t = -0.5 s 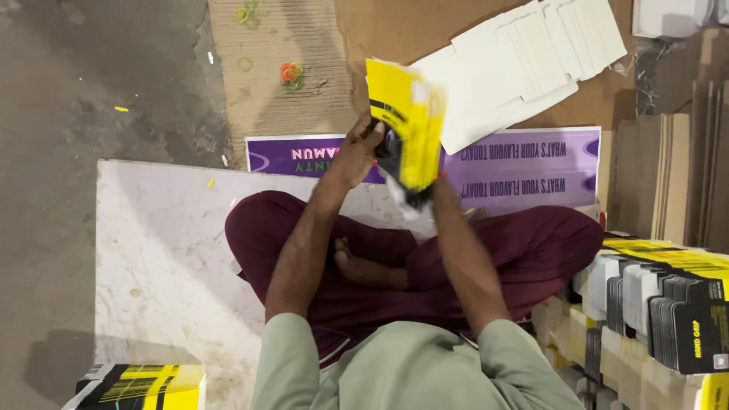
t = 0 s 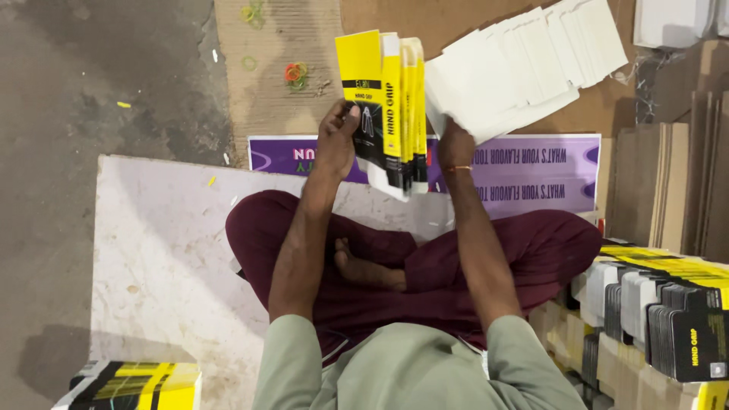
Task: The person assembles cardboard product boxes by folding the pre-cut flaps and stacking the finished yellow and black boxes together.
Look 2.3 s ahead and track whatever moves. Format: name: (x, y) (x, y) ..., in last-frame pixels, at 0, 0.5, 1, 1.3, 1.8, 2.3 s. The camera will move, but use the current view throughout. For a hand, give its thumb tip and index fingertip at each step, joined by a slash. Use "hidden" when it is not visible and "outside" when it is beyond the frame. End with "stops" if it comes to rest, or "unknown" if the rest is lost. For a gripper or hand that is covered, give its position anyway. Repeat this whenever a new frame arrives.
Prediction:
bunch of yellow and black flat boxes: (383, 112) (397, 128) (382, 112) (399, 120) (393, 114) (395, 109)
flat yellow and black box with white back: hidden (469, 95) (453, 92) hidden hidden hidden
flat yellow and black box with white back: hidden hidden hidden (475, 89) (475, 89) (467, 76)
left hand: (357, 108)/(360, 91) (375, 122)/(380, 108) (360, 110)/(367, 101) (374, 119)/(381, 106) (372, 115)/(376, 101) (371, 114)/(377, 101)
right hand: (448, 123)/(448, 110) (422, 125)/(423, 109) (476, 118)/(484, 99) (410, 120)/(400, 114) (436, 115)/(467, 94) (482, 110)/(490, 90)

